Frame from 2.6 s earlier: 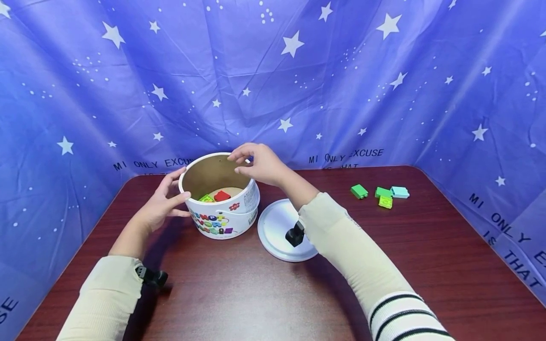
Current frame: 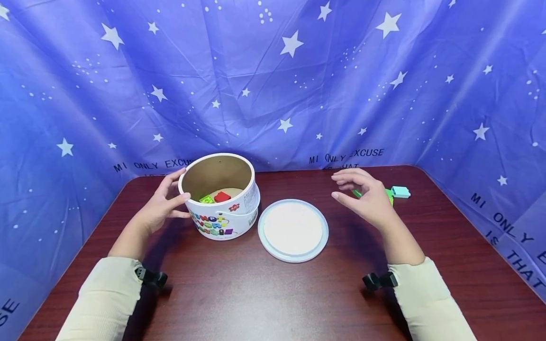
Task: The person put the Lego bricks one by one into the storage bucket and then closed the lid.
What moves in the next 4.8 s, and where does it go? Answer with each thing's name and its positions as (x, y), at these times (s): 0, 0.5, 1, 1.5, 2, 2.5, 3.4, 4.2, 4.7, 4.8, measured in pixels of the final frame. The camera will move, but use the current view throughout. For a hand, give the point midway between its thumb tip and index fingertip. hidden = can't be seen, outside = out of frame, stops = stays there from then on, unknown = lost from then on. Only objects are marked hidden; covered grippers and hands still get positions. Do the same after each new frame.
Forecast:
lime green Lego brick: (391, 199) (391, 199) (391, 199) (391, 199) (391, 199) (386, 201) (384, 195) (370, 183) (359, 181) (357, 181)
right hand: (338, 188) (364, 183) (393, 182) (400, 188) (402, 199) (396, 203) (393, 197) (378, 184) (368, 182) (364, 183)

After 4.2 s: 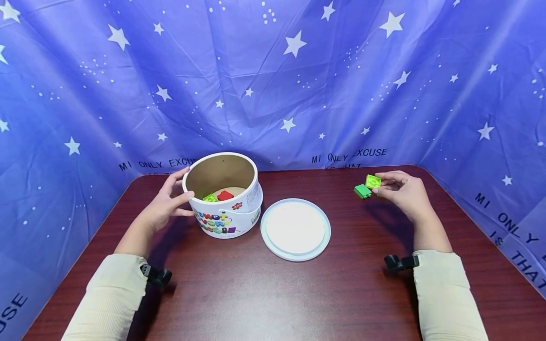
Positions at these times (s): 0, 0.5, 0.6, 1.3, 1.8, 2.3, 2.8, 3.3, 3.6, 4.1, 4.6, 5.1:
lime green Lego brick: (373, 182) (362, 180) (359, 180) (327, 182) (299, 177) (278, 170) (255, 170) (242, 171) (215, 195) stops
right hand: (381, 183) (371, 182) (367, 183) (333, 183) (304, 178) (283, 172) (260, 171) (248, 170) (244, 169) (253, 165) (265, 169) (283, 173)

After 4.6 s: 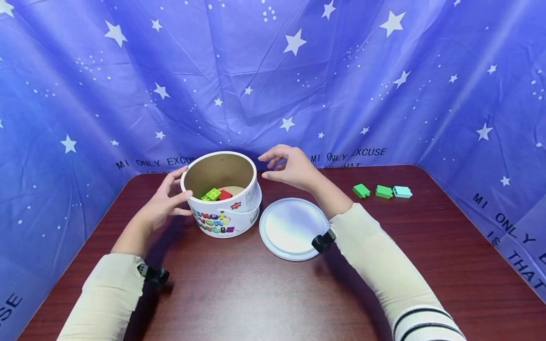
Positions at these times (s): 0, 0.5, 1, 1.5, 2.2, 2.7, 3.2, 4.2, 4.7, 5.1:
right hand: (264, 168) (283, 172) (301, 174) (317, 177) (337, 179) (352, 181) (361, 186) (370, 192) stops

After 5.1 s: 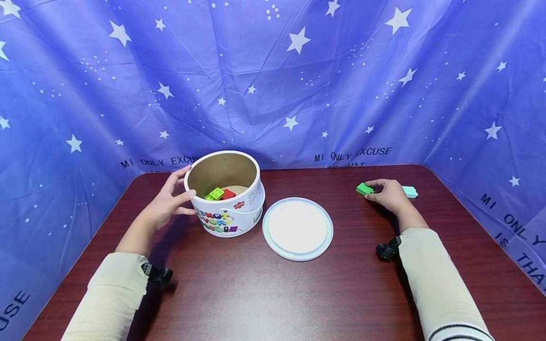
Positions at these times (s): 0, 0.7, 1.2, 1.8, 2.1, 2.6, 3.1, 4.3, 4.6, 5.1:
green Lego brick: (365, 189) (359, 187) (351, 184) (340, 183) (333, 184) (321, 181) (303, 174) (248, 164) (239, 166) (244, 189)
right hand: (372, 190) (367, 189) (359, 186) (347, 185) (340, 185) (326, 184) (309, 176) (254, 164) (244, 162) (241, 161)

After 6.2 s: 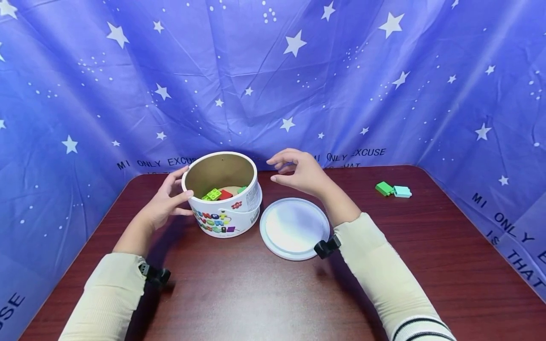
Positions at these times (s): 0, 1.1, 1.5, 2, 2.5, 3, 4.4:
right hand: (273, 171) (313, 178) (328, 179) (347, 181) (364, 181) (378, 181) (392, 190)

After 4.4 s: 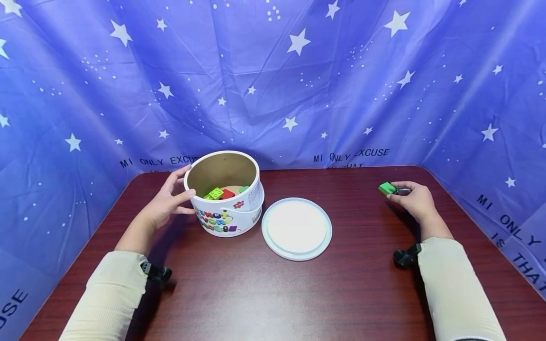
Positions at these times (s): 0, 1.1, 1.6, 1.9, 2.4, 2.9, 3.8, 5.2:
green Lego brick: (387, 189) (386, 188) (382, 187) (377, 186) (369, 183) (359, 182) (335, 177) (281, 168)
right hand: (396, 191) (393, 190) (389, 189) (385, 187) (377, 184) (365, 184) (342, 179) (286, 170)

